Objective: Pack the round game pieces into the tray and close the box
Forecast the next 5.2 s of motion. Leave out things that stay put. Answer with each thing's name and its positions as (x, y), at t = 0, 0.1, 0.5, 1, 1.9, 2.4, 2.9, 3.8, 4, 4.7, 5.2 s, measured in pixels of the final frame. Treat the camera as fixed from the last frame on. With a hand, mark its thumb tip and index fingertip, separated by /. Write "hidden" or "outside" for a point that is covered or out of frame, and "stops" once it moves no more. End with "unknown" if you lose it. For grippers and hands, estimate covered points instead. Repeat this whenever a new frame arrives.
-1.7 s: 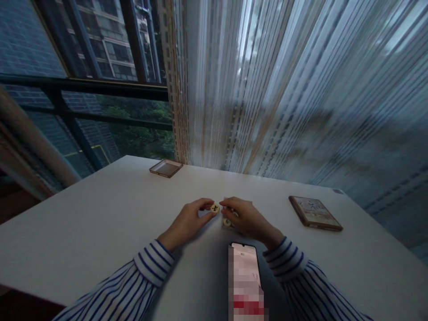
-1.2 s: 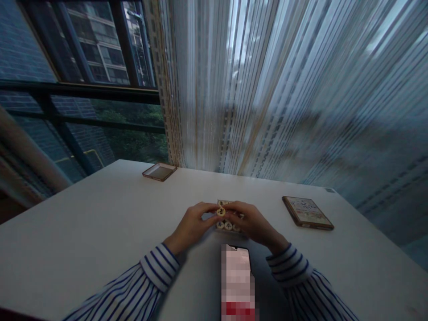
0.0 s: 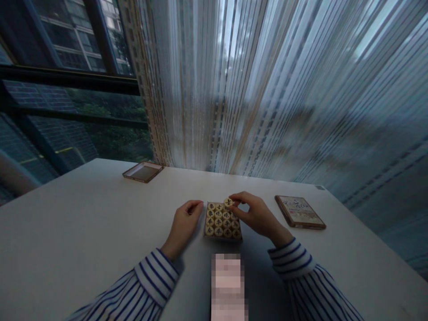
round wooden chess piece: (228, 202) (231, 201) (237, 203) (236, 205) (235, 208) (235, 208) (235, 208) (235, 207) (235, 207) (233, 207) hidden
left hand: (205, 204)/(205, 205) (204, 206)/(203, 204) (206, 215)/(208, 211) (206, 217)/(209, 214) stops
right hand: (230, 208)/(228, 200) (232, 205)/(230, 199) (238, 206)/(236, 201) (236, 209)/(235, 203) (237, 210)/(233, 206) (237, 210)/(233, 206) (237, 210)/(233, 206) (238, 210)/(234, 209) (238, 210)/(235, 209) (232, 210)/(228, 206) (231, 209)/(226, 206)

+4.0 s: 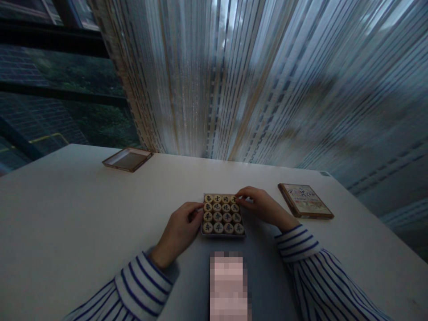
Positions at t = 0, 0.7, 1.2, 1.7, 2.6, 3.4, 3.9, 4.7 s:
left hand: (201, 211)/(206, 207) (202, 211)/(207, 207) (202, 210)/(207, 206) (202, 211)/(207, 206) (208, 236)/(210, 202) (206, 235)/(208, 204) (206, 227)/(204, 205) (212, 232)/(215, 216)
right hand: (238, 201)/(234, 200) (231, 201)/(227, 197) (230, 200)/(225, 197) (230, 200)/(225, 197) (245, 223)/(240, 205) (243, 237)/(239, 215) (241, 237)/(239, 215) (242, 235)/(239, 220)

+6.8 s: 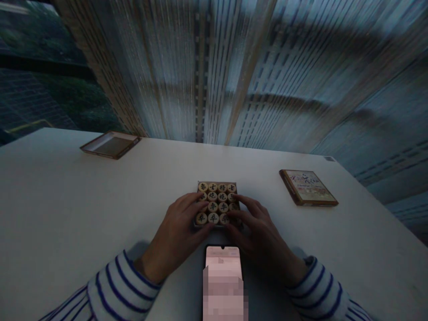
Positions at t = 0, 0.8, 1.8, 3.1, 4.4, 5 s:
left hand: (209, 222)/(208, 203) (212, 218)/(210, 200) (212, 217)/(211, 203) (213, 218)/(210, 202) (204, 217)/(203, 195) (206, 224)/(205, 193)
right hand: (229, 226)/(227, 216) (229, 220)/(226, 205) (228, 220)/(225, 206) (227, 219)/(225, 204) (241, 214)/(237, 202) (240, 217)/(235, 205)

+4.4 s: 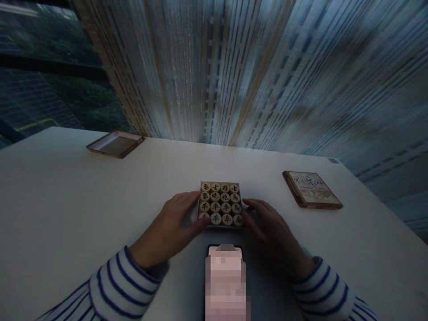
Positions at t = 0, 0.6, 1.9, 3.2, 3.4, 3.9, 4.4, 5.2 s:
left hand: (207, 217)/(206, 194) (209, 223)/(208, 192) (208, 235)/(208, 192) (204, 225)/(205, 191) (203, 226)/(204, 191) (208, 227)/(203, 190) (192, 217)/(187, 196) (118, 216)/(125, 198)
right hand: (244, 214)/(240, 202) (243, 217)/(238, 206) (238, 214)/(237, 197) (240, 229)/(237, 200) (240, 228)/(237, 199) (242, 219)/(244, 194) (247, 205)/(247, 190) (185, 174)/(187, 164)

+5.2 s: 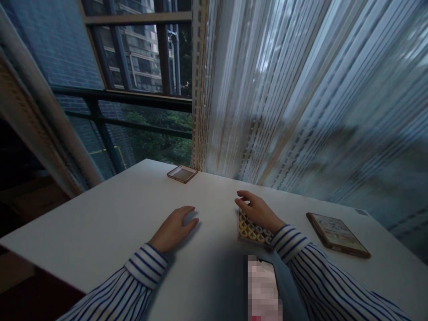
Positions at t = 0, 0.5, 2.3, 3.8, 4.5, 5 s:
printed square box lid: (182, 174) (182, 174) (187, 178) (242, 205) (249, 207) (247, 212)
left hand: (197, 218)/(195, 209) (181, 196)/(179, 192) unknown
right hand: (236, 200)/(234, 193) (208, 186)/(209, 184) (202, 172)/(199, 174) (268, 208)/(262, 206) (278, 224)/(272, 215) (276, 238)/(275, 222)

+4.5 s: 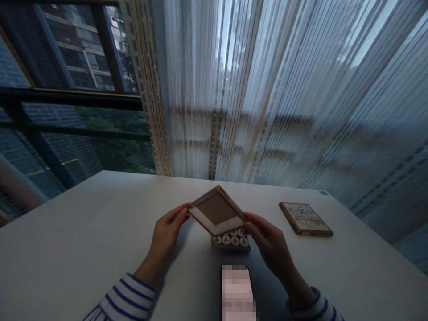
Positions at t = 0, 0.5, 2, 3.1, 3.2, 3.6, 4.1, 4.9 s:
printed square box lid: (217, 210) (213, 218) (221, 212) (225, 206) (225, 206) (220, 206) (219, 211) (214, 218)
left hand: (187, 210)/(188, 204) (184, 206)/(190, 201) (199, 221)/(190, 200) (205, 225)/(201, 213) (203, 224)/(200, 213) (197, 217)/(195, 209) (193, 215)/(192, 208) (189, 213)/(187, 208)
right hand: (246, 225)/(241, 215) (246, 240)/(239, 225) (245, 223)/(245, 217) (243, 225)/(242, 216) (241, 226)/(240, 216) (237, 230)/(236, 219) (247, 223)/(248, 212) (242, 226)/(238, 220)

